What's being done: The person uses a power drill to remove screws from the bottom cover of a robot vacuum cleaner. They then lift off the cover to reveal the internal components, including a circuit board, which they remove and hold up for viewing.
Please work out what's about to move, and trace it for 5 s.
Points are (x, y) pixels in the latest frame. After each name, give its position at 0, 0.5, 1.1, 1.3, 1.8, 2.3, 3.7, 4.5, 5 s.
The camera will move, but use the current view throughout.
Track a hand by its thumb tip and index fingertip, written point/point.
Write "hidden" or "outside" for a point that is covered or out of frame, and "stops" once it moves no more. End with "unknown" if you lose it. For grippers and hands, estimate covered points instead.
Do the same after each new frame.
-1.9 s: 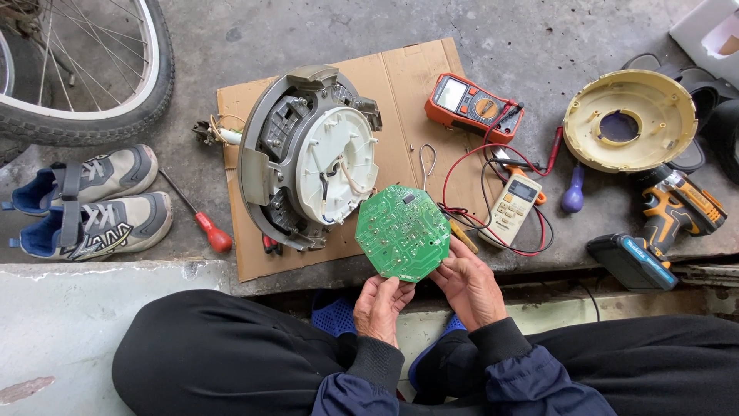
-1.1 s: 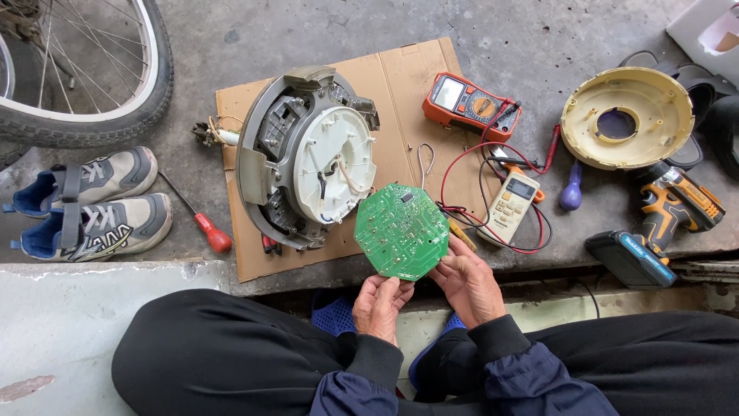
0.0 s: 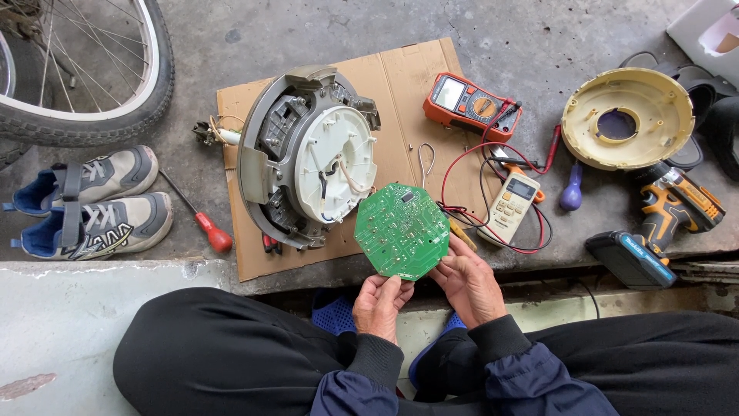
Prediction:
green octagonal circuit board: (402, 232) (403, 232) (403, 232) (402, 232) (402, 231) (402, 231) (401, 232) (431, 209) (426, 199)
left hand: (396, 278)/(394, 277) (398, 277)/(395, 277) (398, 278)/(395, 277) (398, 277)/(395, 276) (398, 276)/(395, 276) (398, 276)/(395, 275) (392, 274)/(392, 278) (412, 251)/(410, 253) (412, 244)/(415, 244)
right hand: (443, 264)/(434, 227) (443, 263)/(433, 228) (443, 264)/(434, 227) (443, 264)/(433, 228) (444, 263)/(433, 226) (443, 262)/(433, 227) (445, 259)/(436, 224) (470, 238)/(465, 206) (465, 224)/(459, 197)

